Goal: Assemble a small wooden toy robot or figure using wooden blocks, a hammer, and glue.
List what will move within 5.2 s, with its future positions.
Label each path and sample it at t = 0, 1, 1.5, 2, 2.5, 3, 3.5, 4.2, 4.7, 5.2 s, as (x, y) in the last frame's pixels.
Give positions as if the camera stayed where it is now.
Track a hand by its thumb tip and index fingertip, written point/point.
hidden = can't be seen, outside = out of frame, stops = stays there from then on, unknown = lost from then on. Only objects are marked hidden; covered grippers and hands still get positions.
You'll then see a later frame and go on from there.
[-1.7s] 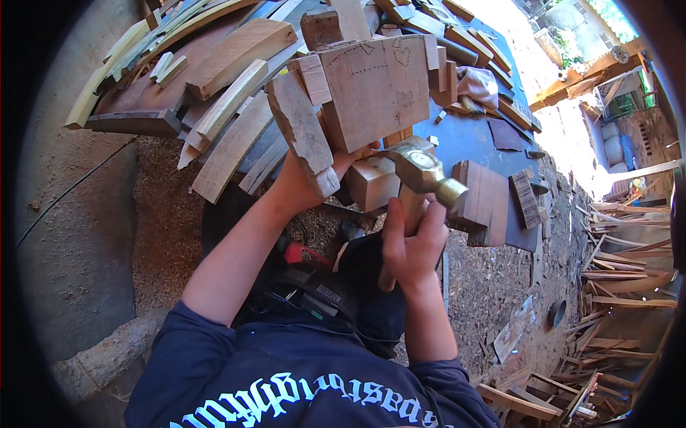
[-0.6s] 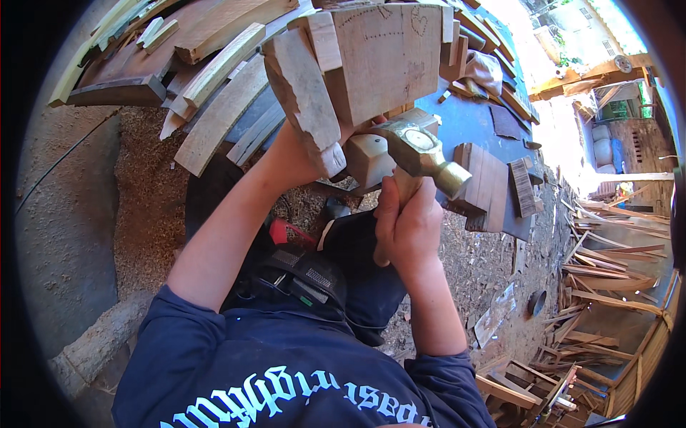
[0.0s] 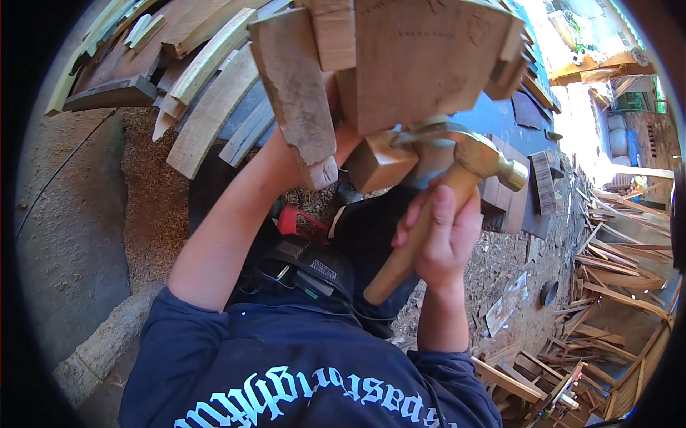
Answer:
wooden toy robot figure: (402, 64) (363, 37) (344, 31) (340, 41) (320, 48) (316, 49) (306, 27) (310, 33) (316, 36) (473, 24)
claw hammer with wooden handle: (442, 203) (466, 131) (473, 131) (473, 131) (473, 131) (473, 131) (473, 131) (473, 131) (473, 131) hidden
left hand: (378, 122)/(371, 77) (346, 84)/(347, 59) (335, 81)/(338, 69) (329, 89)/(332, 69) (319, 83)/(317, 73) (329, 82)/(332, 82) (304, 80)/(301, 77) (318, 97)/(301, 65) (319, 97)/(309, 68) (448, 38)/outside
right hand: (440, 193)/(433, 184) (483, 74)/(489, 65) (345, 151)/(387, 120) (341, 145)/(373, 103) (346, 150)/(364, 106) (346, 149)/(349, 121) (326, 142)/(339, 109) (309, 145)/(342, 121) (313, 152)/(351, 118) (440, 146)/(487, 97)

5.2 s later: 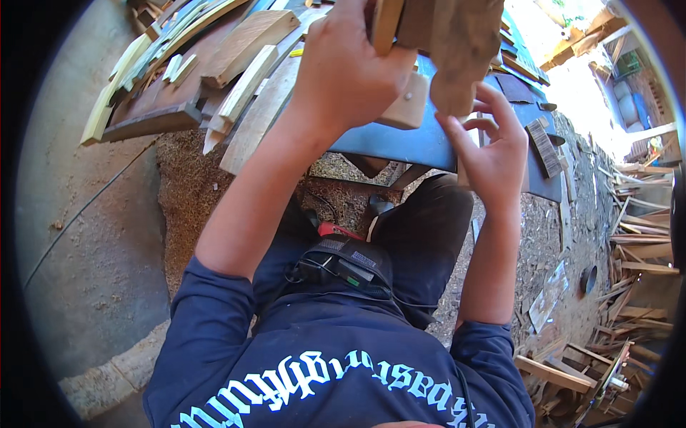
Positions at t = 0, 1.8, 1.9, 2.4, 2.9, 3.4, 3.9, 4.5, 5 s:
wooden toy robot figure: (423, 27) (406, 37) (403, 31) (396, 28) (396, 37) (410, 36) (412, 43) (429, 31) (435, 21)
claw hammer with wooden handle: hidden (498, 220) (454, 201) (441, 125) (460, 88) (464, 109) (471, 123) (501, 106) (503, 129)
left hand: (408, 41)/(392, 18) (393, 87)/(385, 67) (397, 55)/(381, 52) (400, 29)/(381, 50) (383, 33)/(383, 50) (420, 41)/(391, 66) (443, 36)/(407, 59) (446, 29)/(409, 61) (463, 26)/(404, 57)
right hand: (433, 123)/(459, 78) (483, 229)/(477, 200) (454, 215)/(425, 193) (434, 118)/(400, 127) (451, 83)/(431, 93) (448, 126)/(441, 119) (447, 135)/(462, 113) (482, 131)/(481, 138) (492, 164)/(475, 167)

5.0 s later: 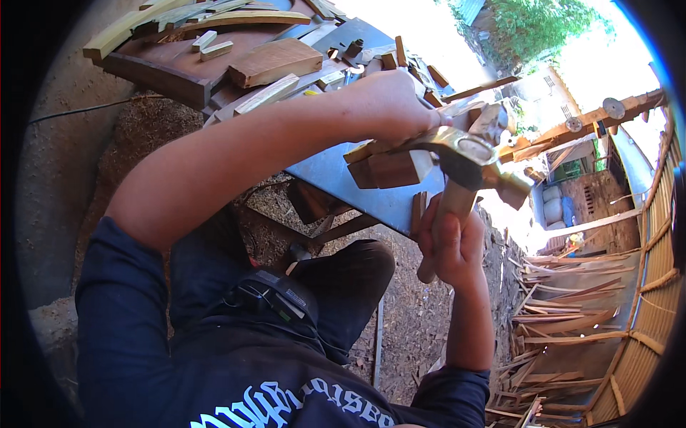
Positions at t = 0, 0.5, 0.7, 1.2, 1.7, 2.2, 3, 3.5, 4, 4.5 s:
wooden toy robot figure: (437, 123) (423, 124) (425, 125) (421, 129) (432, 134) (429, 139) (434, 146) (434, 102) (406, 103) (375, 108)
claw hammer with wooden handle: (454, 203) (437, 196) (435, 200) (425, 207) (436, 202) (429, 206) (423, 219) (486, 252) (459, 152) (452, 184)
left hand: (454, 133)/(403, 138) (436, 129)/(379, 137) (435, 134)/(381, 135) (428, 135)/(378, 126) (443, 139)/(391, 143) (439, 147)/(388, 146) (436, 149)/(386, 142) (426, 112)/(397, 114) (379, 117)/(376, 122) (344, 129)/(352, 137)
right hand: (449, 220)/(427, 226) (421, 210)/(409, 224) (412, 210)/(410, 222) (404, 214)/(418, 204) (412, 213)/(414, 218) (408, 215)/(410, 210) (400, 222)/(409, 216) (486, 264)/(465, 241) (451, 161)/(462, 154) (362, 170)/(388, 149)

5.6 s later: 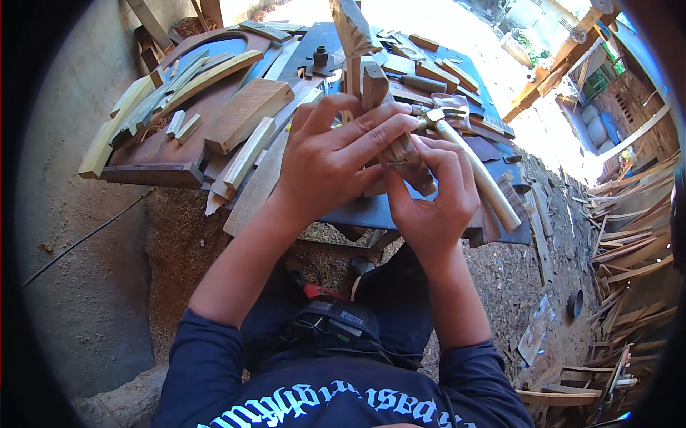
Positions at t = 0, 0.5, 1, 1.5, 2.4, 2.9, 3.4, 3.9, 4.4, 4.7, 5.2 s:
wooden toy robot figure: (370, 118) (388, 127) (392, 128) (379, 133) (350, 118) (314, 106) (297, 104) (310, 106) (337, 106) (344, 111) (328, 254)
left hand: (381, 158)/(405, 119) (394, 159)/(426, 139) (394, 156)/(422, 137) (368, 175)/(350, 156) (349, 150)/(356, 137) (329, 146)/(340, 146) (320, 137)/(328, 145) (329, 136)/(333, 135) (346, 149)/(351, 152) (354, 165)/(360, 159) (386, 281)/(378, 256)
right hand: (396, 163)/(418, 141) (411, 179)/(425, 163) (409, 181)/(426, 163) (368, 202)/(384, 176) (354, 196)/(353, 162) (368, 194)/(373, 181) (329, 179)/(342, 160) (352, 186)/(361, 139) (358, 197)/(375, 158) (367, 208)/(382, 175) (406, 286)/(401, 265)

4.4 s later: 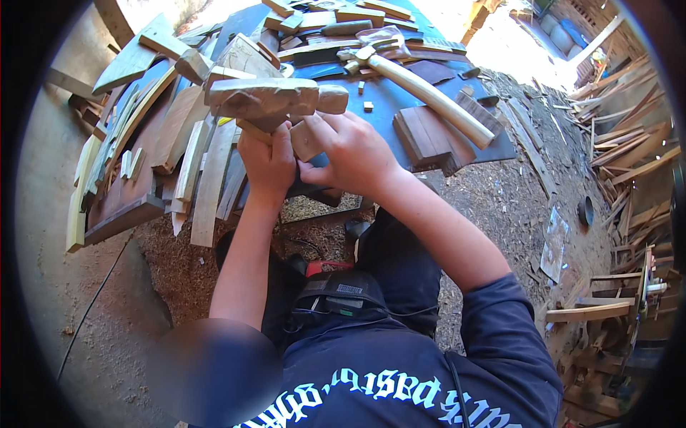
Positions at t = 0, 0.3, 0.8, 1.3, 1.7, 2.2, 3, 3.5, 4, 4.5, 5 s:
wooden toy robot figure: (252, 86) (259, 87) (293, 235) (274, 229) (264, 211) (272, 191) (266, 189) (288, 203) (409, 224) (468, 185) (476, 246)
left hand: (277, 123)/(286, 123) (291, 136)/(296, 127) (365, 242)/(348, 218) (347, 225)/(326, 205) (336, 215)/(321, 193) (328, 209)/(335, 194) (253, 284)/(282, 220) (261, 233)/(284, 206) (370, 263)/(374, 228) (461, 220)/(451, 192) (424, 245)/(440, 245)
right hand: (305, 166)/(308, 120) (318, 174)/(319, 135) (386, 242)/(368, 222) (367, 214)/(340, 199) (354, 214)/(330, 187) (351, 213)/(335, 175) (342, 212)/(332, 175) (369, 221)/(354, 195) (462, 264)/(500, 222) (515, 186)/(510, 166) (509, 197)/(500, 176)

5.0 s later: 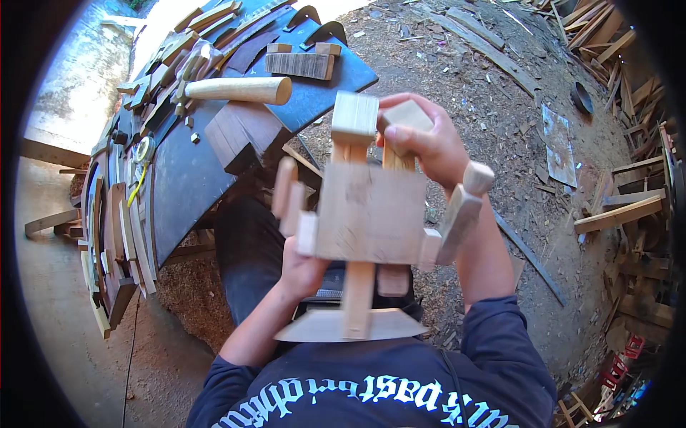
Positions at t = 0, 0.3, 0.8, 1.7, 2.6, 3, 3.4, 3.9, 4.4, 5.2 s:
wooden toy robot figure: (371, 212) (380, 210) (364, 159) (323, 136) (318, 141) (324, 143) (326, 182) (301, 184) (200, 188) (162, 174)
left hand: (305, 235)/(339, 223) (293, 195)/(364, 184) (286, 185)/(372, 151) (284, 140)/(316, 134) (271, 148)/(318, 135) (291, 159)/(329, 143) (313, 223)/(326, 182) (285, 226)/(294, 174) (164, 195)/(207, 167) (191, 187)/(197, 158)
right hand: (379, 133)/(374, 108) (370, 114)/(366, 99) (366, 56)/(373, 69) (382, 66)/(388, 77) (376, 96)/(398, 79) (364, 102)/(400, 86) (368, 123)/(392, 84) (376, 141)/(374, 91) (274, 163)/(274, 99) (202, 183)/(213, 130)

